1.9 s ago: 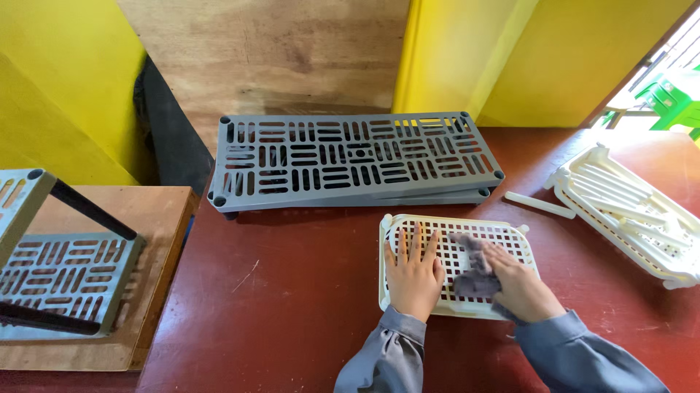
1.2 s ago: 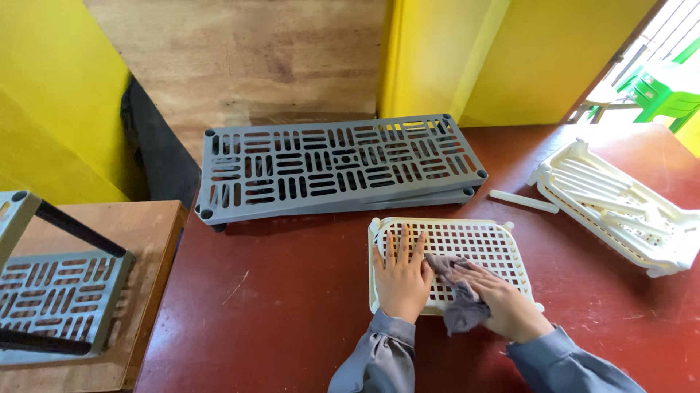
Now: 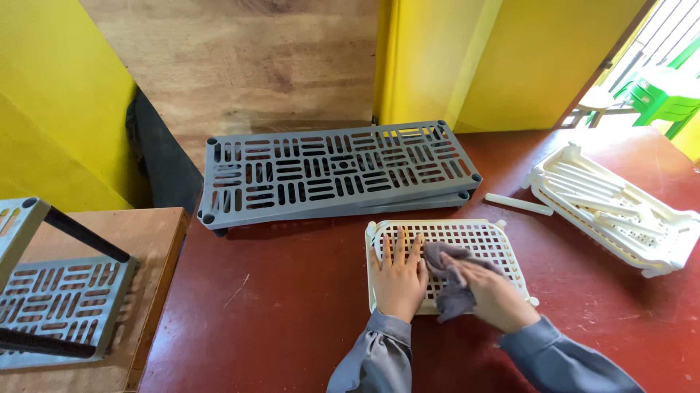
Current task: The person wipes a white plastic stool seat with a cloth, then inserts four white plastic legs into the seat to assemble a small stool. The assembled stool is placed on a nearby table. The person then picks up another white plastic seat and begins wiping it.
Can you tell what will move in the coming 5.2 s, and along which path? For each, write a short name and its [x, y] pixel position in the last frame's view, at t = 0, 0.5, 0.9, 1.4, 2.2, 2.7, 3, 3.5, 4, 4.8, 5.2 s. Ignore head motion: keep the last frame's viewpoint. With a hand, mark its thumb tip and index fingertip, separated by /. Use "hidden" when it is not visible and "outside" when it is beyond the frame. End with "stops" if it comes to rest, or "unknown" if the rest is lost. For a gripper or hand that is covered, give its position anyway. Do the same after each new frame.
gray-purple cloth: [453, 279] [450, 288] [449, 282] [453, 279] [467, 296] [497, 278] [481, 275] [533, 273] [537, 276] [540, 311] [534, 290]
left hand: [421, 261]/[419, 234] [420, 264]/[419, 237] [422, 264]/[423, 238] [421, 264]/[421, 236] [422, 263]/[421, 237] [425, 264]/[423, 237] [426, 264]/[424, 238] [426, 264]/[424, 237] [446, 270]/[435, 237] stops
right hand: [468, 299]/[446, 252] [470, 300]/[444, 262] [467, 302]/[436, 263] [479, 298]/[438, 258] [474, 331]/[441, 292] [498, 302]/[488, 268] [507, 303]/[479, 266] [516, 249]/[514, 245] [523, 261]/[521, 253] [537, 305]/[533, 288] [516, 302]/[523, 245]

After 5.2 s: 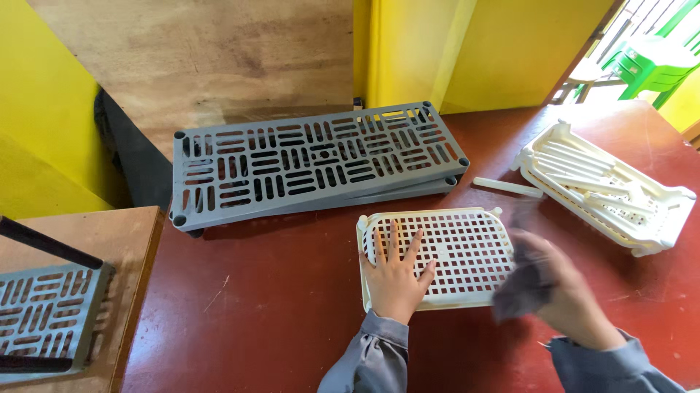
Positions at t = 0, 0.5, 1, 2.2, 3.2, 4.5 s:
gray-purple cloth: [524, 277] [460, 271] [460, 232] [464, 227] [460, 251] [458, 262]
left hand: [433, 261]/[420, 229] [432, 260]/[418, 227] [421, 253]/[419, 226] [415, 254]/[400, 224] [444, 264]/[443, 231] [405, 250]/[376, 234]
right hand: [506, 290]/[513, 232] [461, 313]/[442, 247] [464, 243]/[465, 221] [451, 244]/[450, 226] [474, 247]/[472, 235] [497, 222]/[514, 210]

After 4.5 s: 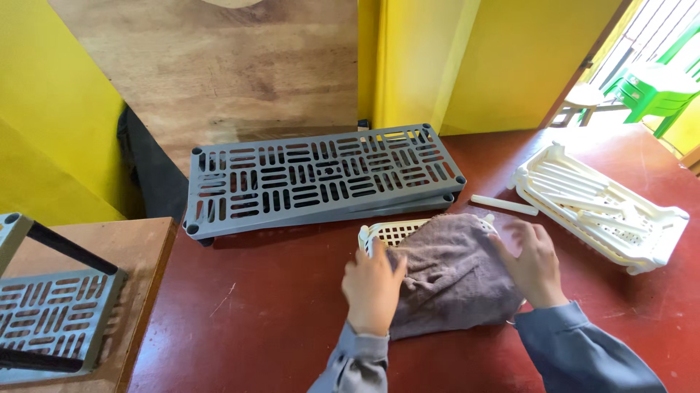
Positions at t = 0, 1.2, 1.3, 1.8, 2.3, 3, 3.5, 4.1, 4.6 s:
gray-purple cloth: [454, 275] [480, 248] [474, 232] [455, 257] [449, 278] [445, 278] [475, 273] [470, 268] [520, 236]
white plastic lattice stool seat: [441, 265] [441, 265] [441, 265] [441, 265] [441, 265] [441, 265] [441, 265] [430, 254] [434, 253]
left hand: [402, 263]/[375, 247] [427, 204]/[416, 190] [419, 198]/[405, 180] [405, 280]/[414, 264] [395, 319]/[399, 305] [397, 286]/[409, 274] [477, 310]/[488, 300] [397, 272]/[393, 254] [403, 276]/[398, 251]
right hand: [492, 237]/[508, 226] [555, 227]/[556, 217] [557, 212]/[558, 198] [543, 287]/[533, 267] [526, 313]/[526, 300] [478, 299]/[476, 284] [495, 280]/[495, 271] [450, 315]/[447, 265] [504, 246]/[516, 237]

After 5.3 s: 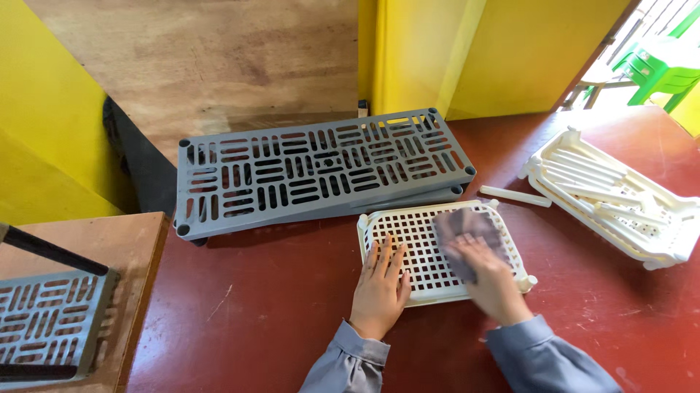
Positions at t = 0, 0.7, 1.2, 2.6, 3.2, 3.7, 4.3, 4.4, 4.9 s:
gray-purple cloth: [468, 240] [448, 245] [446, 247] [460, 247] [466, 243] [452, 255] [446, 266] [448, 265] [429, 281]
white plastic lattice stool seat: [443, 252] [444, 250] [446, 251] [446, 272] stops
right hand: [460, 268]/[447, 243] [449, 276]/[436, 239] [450, 278]/[432, 249] [458, 275]/[452, 243] [460, 263]/[457, 239] [451, 283]/[441, 258] [448, 294]/[435, 270] [451, 291]/[438, 267] [432, 298]/[424, 282]

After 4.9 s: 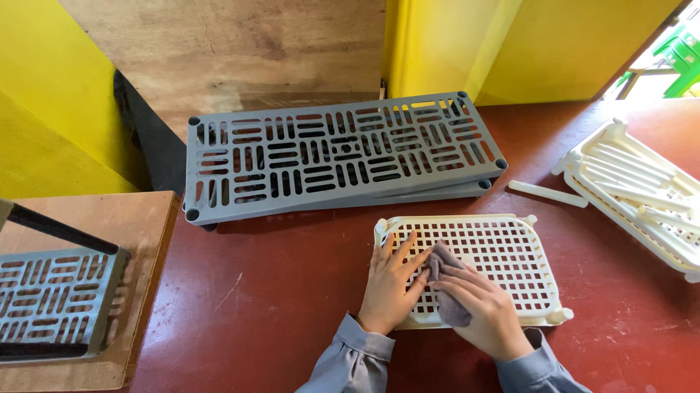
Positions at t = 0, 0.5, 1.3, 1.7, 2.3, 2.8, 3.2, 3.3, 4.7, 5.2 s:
gray-purple cloth: [447, 282] [487, 259] [459, 280] [486, 252] [478, 262] [504, 256] [462, 283] [463, 280] [511, 250] [476, 266]
right hand: [450, 299]/[443, 283] [476, 277]/[474, 254] [459, 305]/[448, 276] [476, 269]/[477, 247] [472, 289]/[467, 257] [489, 269]/[502, 244] [463, 303]/[452, 279] [463, 296]/[456, 275] [501, 259]/[503, 243] [476, 290]/[468, 258]

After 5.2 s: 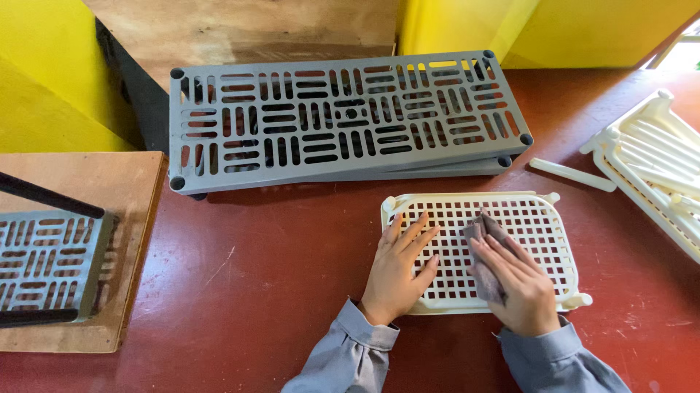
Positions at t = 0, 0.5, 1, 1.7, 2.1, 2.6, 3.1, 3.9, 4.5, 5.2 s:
gray-purple cloth: [487, 254] [531, 235] [504, 252] [469, 256] [514, 234] [445, 268] [447, 262] [478, 266] [485, 280] [496, 272]
right hand: [484, 279]/[479, 246] [527, 258]/[535, 222] [498, 265]/[508, 240] [467, 279]/[469, 249] [510, 253]/[519, 228] [462, 285]/[451, 258] [449, 278]/[459, 253] [477, 283]/[483, 266] [481, 286]/[483, 269] [491, 285]/[497, 265]

